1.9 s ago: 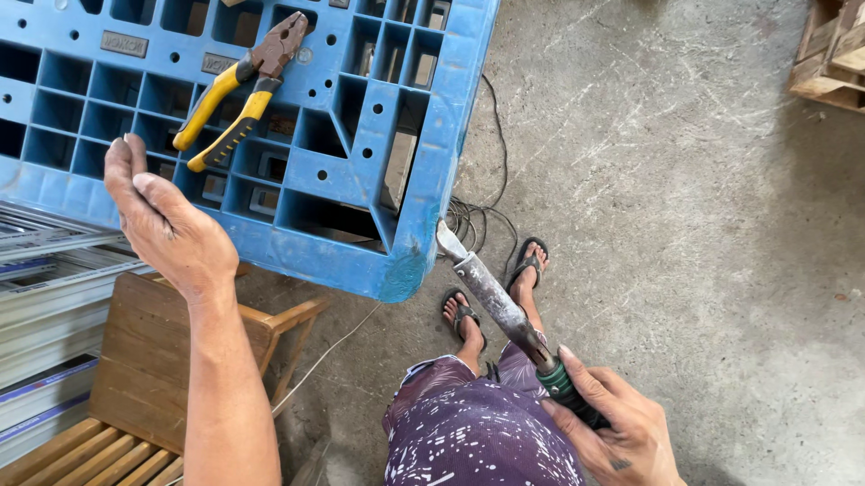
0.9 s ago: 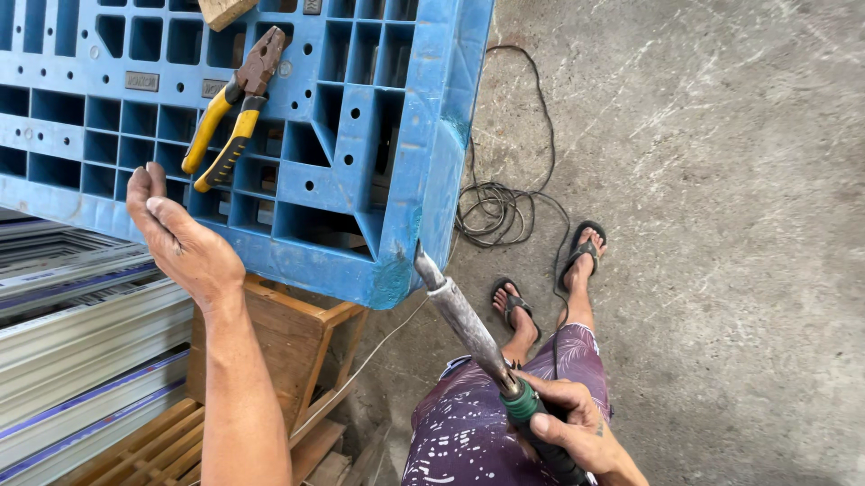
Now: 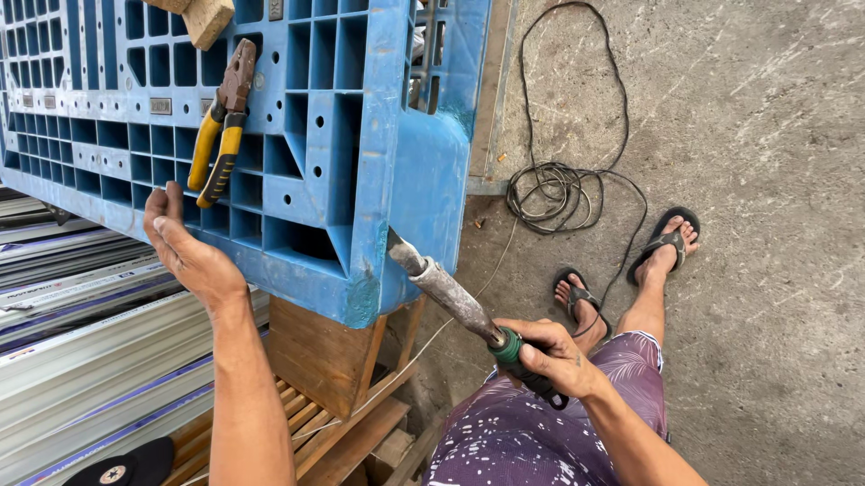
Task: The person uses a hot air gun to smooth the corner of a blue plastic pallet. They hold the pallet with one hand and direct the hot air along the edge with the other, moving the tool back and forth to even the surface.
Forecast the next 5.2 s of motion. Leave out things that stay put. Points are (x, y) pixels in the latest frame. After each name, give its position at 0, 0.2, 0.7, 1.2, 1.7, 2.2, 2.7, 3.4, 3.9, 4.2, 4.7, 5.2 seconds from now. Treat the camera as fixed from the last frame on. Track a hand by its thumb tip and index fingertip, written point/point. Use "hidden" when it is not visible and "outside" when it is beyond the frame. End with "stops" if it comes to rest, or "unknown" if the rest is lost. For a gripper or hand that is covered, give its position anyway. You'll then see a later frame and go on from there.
soldering iron with green and black handle: (473, 317) (472, 326) (471, 339) (475, 311) (528, 298) (554, 277) (558, 302) (558, 294) (558, 303) (556, 313) (569, 302) (559, 306)
left hand: (156, 224)/(160, 189) (156, 223)/(163, 188) (160, 221)/(163, 187) (160, 222)/(163, 188) (176, 228)/(177, 197) (183, 235)/(187, 202) (188, 235)/(189, 201) (188, 234)/(189, 200) (184, 233)/(186, 198) stops
right hand: (526, 353)/(488, 326) (524, 363)/(487, 335) (525, 374)/(493, 342) (530, 345)/(496, 320) (581, 357)/(577, 302) (633, 336)/(621, 278) (637, 357)/(623, 306) (629, 350)/(617, 295) (629, 361)/(617, 304) (630, 364)/(616, 313) (643, 356)/(629, 302) (632, 369)/(619, 306)

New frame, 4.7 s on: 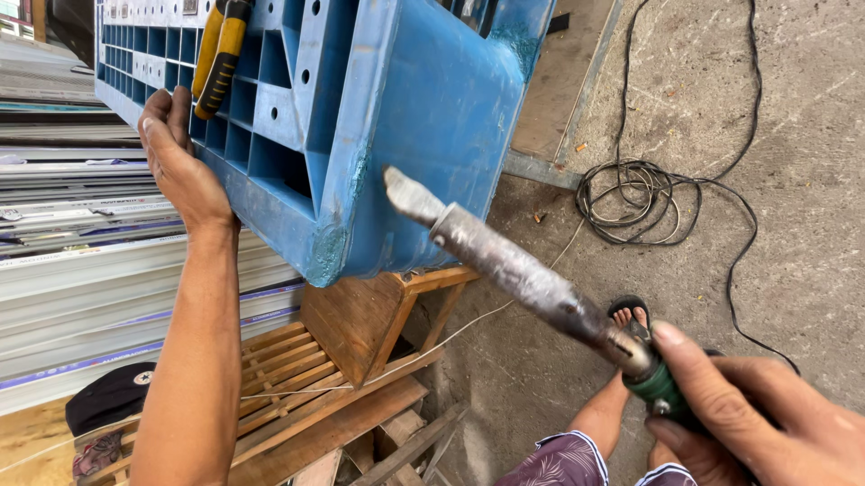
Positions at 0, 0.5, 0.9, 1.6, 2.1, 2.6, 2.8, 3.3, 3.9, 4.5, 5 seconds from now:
soldering iron with green and black handle: (578, 317) (567, 319) (556, 336) (559, 303) (562, 366) (540, 363) (551, 307) (548, 95) (431, 103) (418, 83) (410, 81)
left hand: (146, 129)/(166, 94) (140, 128)/(161, 90) (139, 127)/(162, 89) (135, 132)/(158, 93) (142, 127)/(159, 88) (103, 115)/(120, 81) (111, 124)/(99, 99) (52, 105)/(46, 80) (53, 130)/(2, 96) (65, 132)/(16, 92) (70, 136)/(19, 99)
right hand: (665, 421)/(664, 341) (646, 432)/(649, 342) (651, 441)/(639, 357) (630, 407)/(636, 323) (638, 450)/(623, 366) (617, 413)/(619, 367) (621, 353)/(584, 317) (582, 157)/(577, 99) (505, 156)/(469, 121) (499, 141)/(463, 112) (497, 136)/(464, 114)

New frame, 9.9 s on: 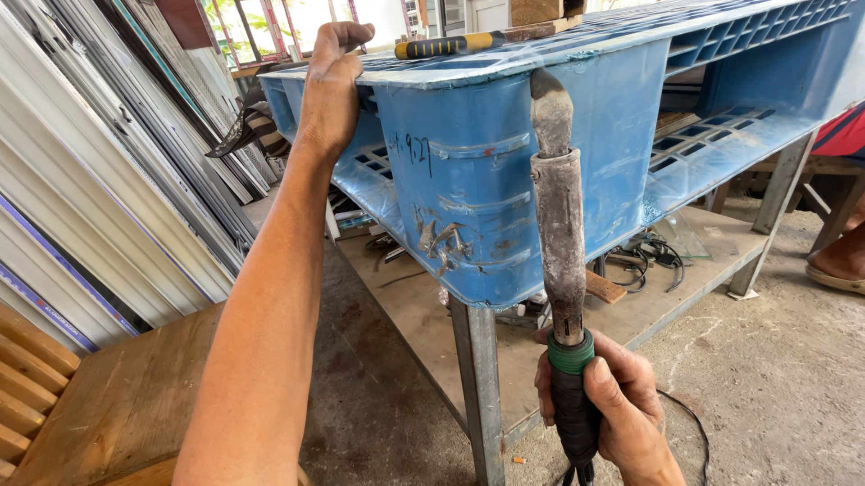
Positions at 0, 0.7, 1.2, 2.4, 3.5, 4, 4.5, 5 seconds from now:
right hand: (600, 364)/(548, 335) (606, 362)/(552, 334) (601, 361)/(551, 334) (602, 363)/(549, 333) (610, 364)/(556, 332) (611, 375)/(558, 342) (587, 380)/(546, 343) (602, 376)/(556, 340)

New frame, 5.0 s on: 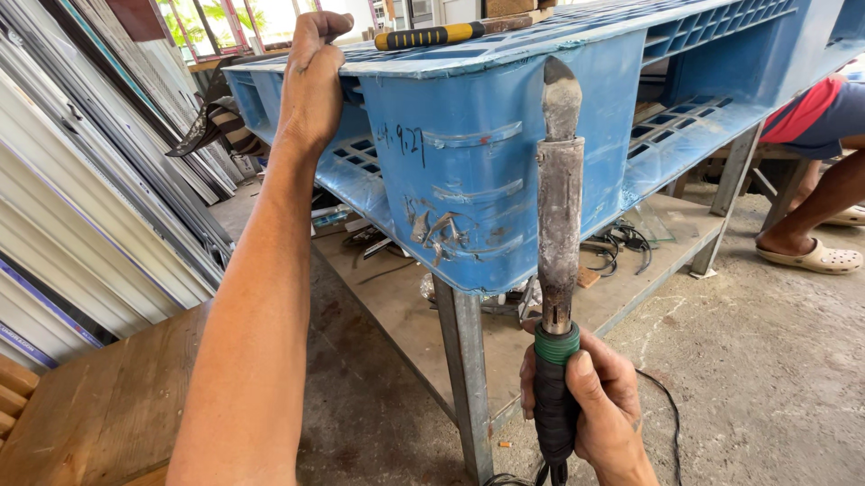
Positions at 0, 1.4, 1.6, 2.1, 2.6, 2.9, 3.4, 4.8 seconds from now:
soldering iron with green and black handle: (558, 269) (557, 269) (557, 267) (548, 270) (540, 274) (534, 274) (531, 274) (527, 270)
right hand: (580, 359)/(535, 327) (581, 356)/(531, 325) (583, 356)/(536, 325) (574, 363)/(524, 331) (564, 371)/(515, 337) (556, 371)/(508, 336) (551, 370)/(505, 334) (543, 361)/(503, 328)

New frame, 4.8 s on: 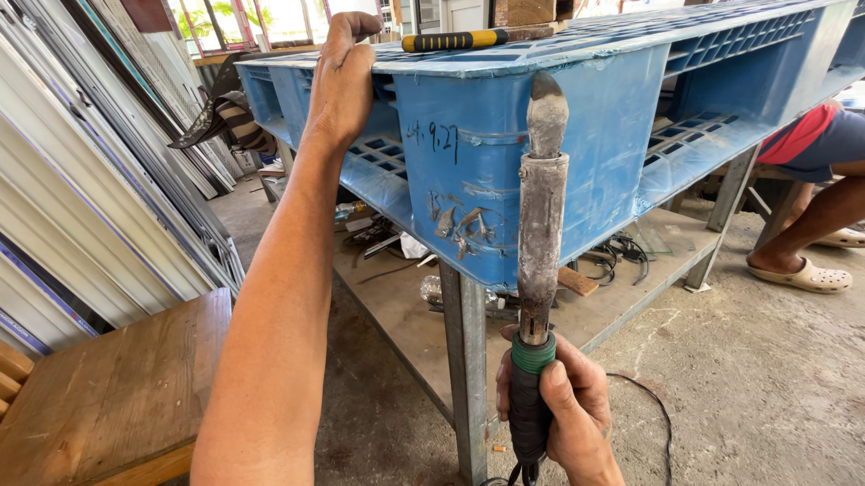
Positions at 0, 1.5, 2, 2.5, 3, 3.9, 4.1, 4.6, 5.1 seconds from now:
soldering iron with green and black handle: (538, 277) (553, 281) (550, 280) (560, 282) (550, 287) (551, 286) (551, 286) (555, 289) (558, 289)
right hand: (555, 366)/(512, 334) (573, 370)/(528, 332) (570, 371)/(531, 339) (579, 371)/(542, 343) (567, 380)/(532, 354) (572, 377)/(533, 344) (577, 381)/(538, 348) (579, 379)/(530, 345) (579, 378)/(531, 344)

